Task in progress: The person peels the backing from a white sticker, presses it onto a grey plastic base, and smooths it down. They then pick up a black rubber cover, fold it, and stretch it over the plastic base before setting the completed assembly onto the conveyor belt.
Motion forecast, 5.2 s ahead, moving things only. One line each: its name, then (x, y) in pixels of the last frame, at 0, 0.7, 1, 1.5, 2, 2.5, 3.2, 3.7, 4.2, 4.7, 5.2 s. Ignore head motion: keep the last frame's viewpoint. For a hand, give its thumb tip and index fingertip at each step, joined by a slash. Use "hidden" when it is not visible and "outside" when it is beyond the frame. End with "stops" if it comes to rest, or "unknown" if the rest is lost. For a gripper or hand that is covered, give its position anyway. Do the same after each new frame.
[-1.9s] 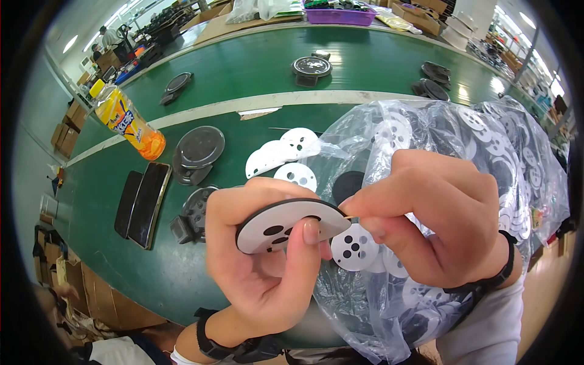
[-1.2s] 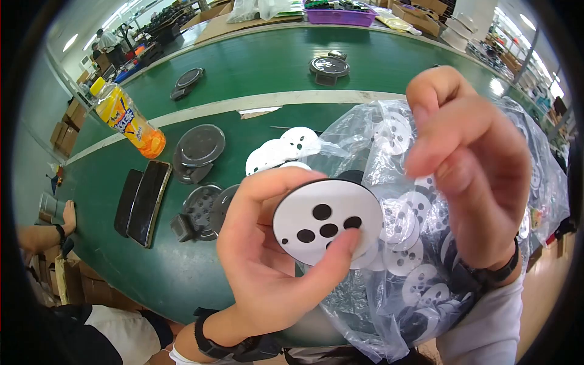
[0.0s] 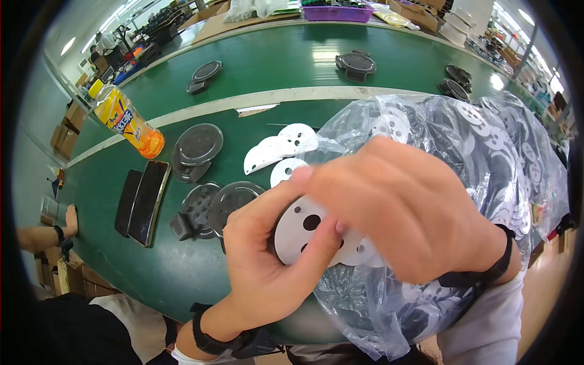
black rubber pad: (315, 228) (303, 220) (290, 218) (299, 217) (305, 216) (306, 217) (301, 226) (333, 199) (322, 202) (337, 199) (183, 154)
white backing paper with holes: (315, 229) (300, 224) (287, 221) (292, 222) (296, 222) (296, 223) (291, 233) (331, 210) (320, 206) (333, 220) (323, 243)
wooden toothpick: hidden (354, 188) (350, 201) (354, 202) (356, 200) (364, 198) hidden hidden (370, 198) (345, 157) (327, 128)
left hand: (340, 222)/(325, 195) (325, 213)/(311, 190) (320, 216)/(298, 191) (323, 220)/(303, 190) (332, 225)/(317, 189) (325, 215)/(322, 190) (320, 234)/(299, 193) (316, 237)/(333, 183) (271, 212)/(324, 168) (296, 208)/(344, 172) (141, 144)/(174, 124)
right hand: (348, 211)/(320, 178) (372, 186)/(353, 182) (371, 193)/(356, 192) (367, 195)/(360, 189) (365, 195)/(357, 190) (364, 195)/(360, 194) (350, 206)/(358, 195) (375, 193)/(386, 177) (362, 187)/(368, 154) (373, 219)/(365, 184) (359, 236)/(364, 221)

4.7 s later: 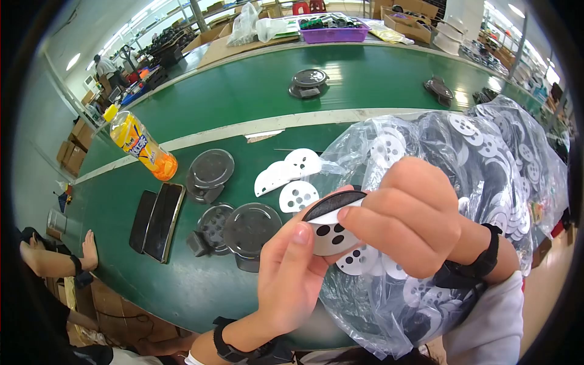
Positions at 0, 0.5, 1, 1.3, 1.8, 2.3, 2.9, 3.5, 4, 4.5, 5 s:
black rubber pad: (334, 215) (204, 180) (229, 194) (287, 235) (325, 262) (338, 191) (347, 189) (353, 199) (340, 229) (327, 245) (325, 221)
white backing paper with holes: (333, 233) (325, 252) (269, 185) stops
grey translucent plastic base: (252, 230) (252, 230) (252, 230) (252, 230) (252, 230) (249, 234) (259, 182) (254, 166) (267, 195) (256, 218) (260, 224)
wooden toothpick: (341, 181) (326, 156) (314, 138) (321, 145) (335, 157) (350, 172) hidden hidden (369, 179) (349, 198) (360, 189)
left hand: (301, 224)/(340, 193) (166, 171)/(194, 154) (188, 177)/(214, 167) (282, 214)/(297, 218) (332, 262)/(344, 249) (259, 230)/(242, 201) (243, 176)/(244, 162) (273, 190)/(252, 156) (288, 213)/(261, 156) (274, 221)/(274, 179) (200, 187)/(311, 180)
right hand: (365, 230)/(355, 203) (351, 243)/(354, 231) (296, 151)/(291, 141) (317, 214)/(303, 238) (371, 292)/(313, 251) (364, 231)/(320, 169) (365, 236)/(323, 153) (382, 259)/(321, 164) (364, 278)/(321, 181) (367, 302)/(308, 194) (352, 228)/(328, 182)

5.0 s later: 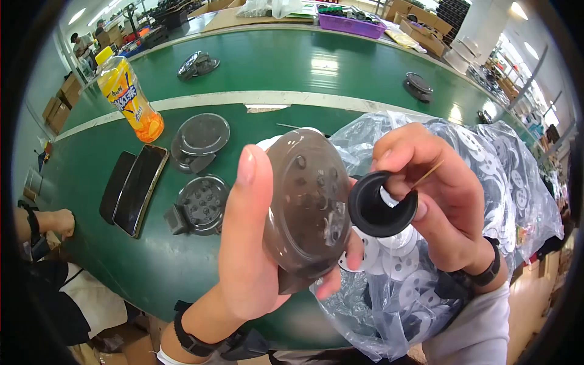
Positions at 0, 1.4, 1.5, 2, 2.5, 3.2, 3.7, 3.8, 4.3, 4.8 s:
black rubber pad: (379, 208) (346, 217) (347, 221) (348, 224) (350, 223) (370, 225) (373, 221) (370, 179) (351, 169) (374, 39)
grey translucent plastic base: (306, 203) (320, 226) (318, 225) (332, 220) (344, 217) (376, 213) (376, 211) (372, 172) (350, 168) (374, 41)
wooden toothpick: (426, 175) (418, 193) (421, 194) (426, 203) (423, 188) (420, 169) (422, 161) (435, 138) (400, 145) hidden
left hand: (216, 140)/(348, 158) (219, 161)/(358, 176) (217, 153)/(356, 163) (201, 164)/(356, 163) (193, 174)/(361, 168) (258, 146)/(369, 175) (379, 229)/(384, 197) (357, 202)/(357, 166) (350, 196)/(336, 150) (221, 125)/(204, 109)
right hand: (414, 218)/(384, 162) (381, 242)/(375, 181) (376, 260)/(372, 183) (355, 262)/(365, 170) (348, 297)/(349, 164) (404, 186)/(390, 202) (390, 198)/(398, 192) (407, 158)/(409, 166) (378, 160)/(380, 172) (388, 93)/(373, 102)

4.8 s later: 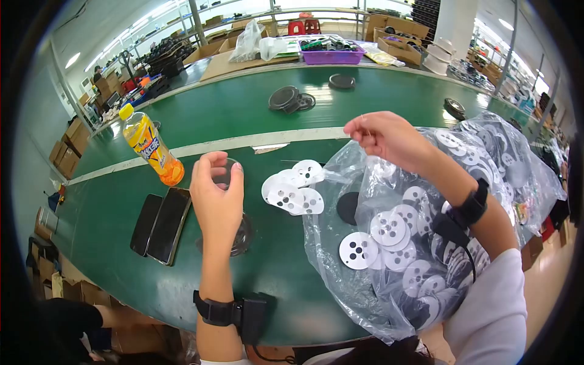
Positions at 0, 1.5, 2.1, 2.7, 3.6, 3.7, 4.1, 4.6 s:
black rubber pad: (350, 208) (345, 176) (347, 224) (339, 232) (349, 215) (350, 215) (344, 212) (310, 202)
white backing paper with holes: hidden (347, 172) (348, 223) (339, 233) (350, 217) (356, 213) (350, 222) (339, 228)
grey translucent plastic base: (224, 175) (299, 197) (354, 234) (351, 229) (356, 215) (355, 213) (354, 236) (336, 197)
wooden toothpick: hidden hidden hidden (376, 212) (377, 191) (375, 194) hidden hidden
left hand: (238, 167)/(223, 155) (285, 184)/(298, 182) (345, 226)/(343, 226) (346, 227)/(337, 226) (348, 221)/(344, 213) (350, 221)/(346, 213) (340, 227)/(341, 212) (301, 193)/(306, 189)
right hand: (360, 122)/(350, 131) (368, 195)/(370, 185) (386, 186)/(367, 190) (388, 211)/(375, 213) (378, 193)/(394, 184) (376, 193)/(391, 187) (380, 230)/(381, 215) (378, 240)/(379, 235)

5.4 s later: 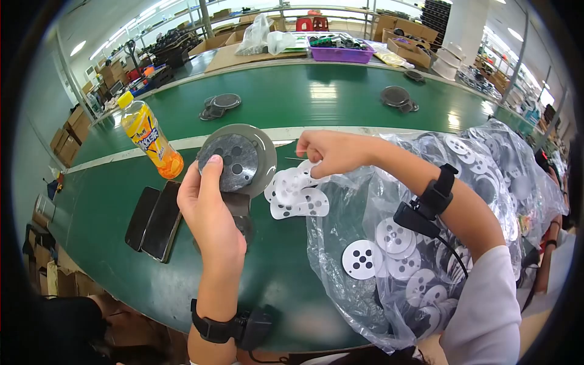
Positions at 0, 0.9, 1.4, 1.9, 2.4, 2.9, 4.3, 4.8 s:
black rubber pad: (228, 162) (381, 214) (363, 182) (367, 189) (386, 194) (379, 207) (360, 204) (360, 206)
grey translucent plastic base: (241, 162) (338, 216) (318, 183) (335, 204) (339, 202) (345, 212) (342, 202) (341, 202)
wooden toothpick: hidden hidden (427, 169) (421, 171) (414, 172) hidden (410, 185) (410, 186)
left hand: (212, 158)/(222, 153) (317, 191)/(346, 214) (333, 204)/(329, 201) (339, 217)/(333, 188) (332, 220)/(314, 179) (333, 234)/(315, 196) (338, 241)/(326, 193) (333, 233)/(306, 193)
right hand: (312, 164)/(307, 156) (400, 205)/(404, 197) (393, 206)/(392, 165) (377, 221)/(382, 157) (403, 185)/(395, 186) (395, 207)/(395, 194) (363, 244)/(377, 183) (355, 248)/(375, 184)

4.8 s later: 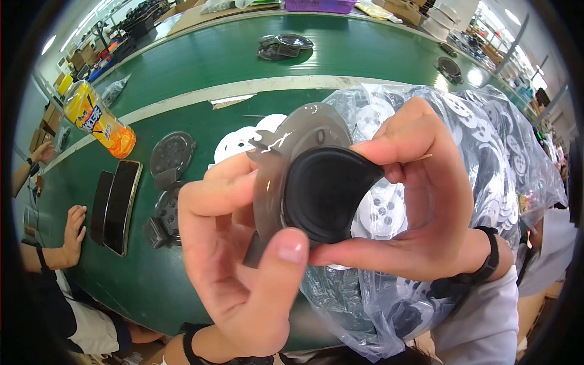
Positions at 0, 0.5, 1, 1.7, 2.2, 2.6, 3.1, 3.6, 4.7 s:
black rubber pad: (330, 194) (331, 195) (354, 192) (308, 170) (270, 20) stops
grey translucent plastic base: (304, 180) (312, 186) (333, 184) (314, 162) (270, 39) stops
black rubber pad with white backing: (342, 251) (342, 251) (342, 251) (342, 251) (342, 251) (331, 245) (283, 219) (294, 240) (297, 242)
wooden toothpick: (420, 158) (416, 142) (412, 128) hidden hidden hidden (354, 205) (367, 229) (361, 225)
left hand: (282, 242)/(237, 171) (287, 206)/(254, 159) (307, 198)/(283, 143) (299, 193)/(272, 132) (231, 158)/(221, 131) (337, 254)/(341, 219) (321, 220)/(298, 194) (332, 252)/(305, 222) (346, 245)/(311, 217)
right hand: (328, 251)/(359, 152) (343, 227)/(362, 123) (372, 146)/(350, 135) (335, 183)/(329, 118) (309, 56)/(309, 68) (368, 127)/(362, 138) (377, 207)/(375, 189) (389, 247)/(371, 226) (380, 241)/(373, 223)

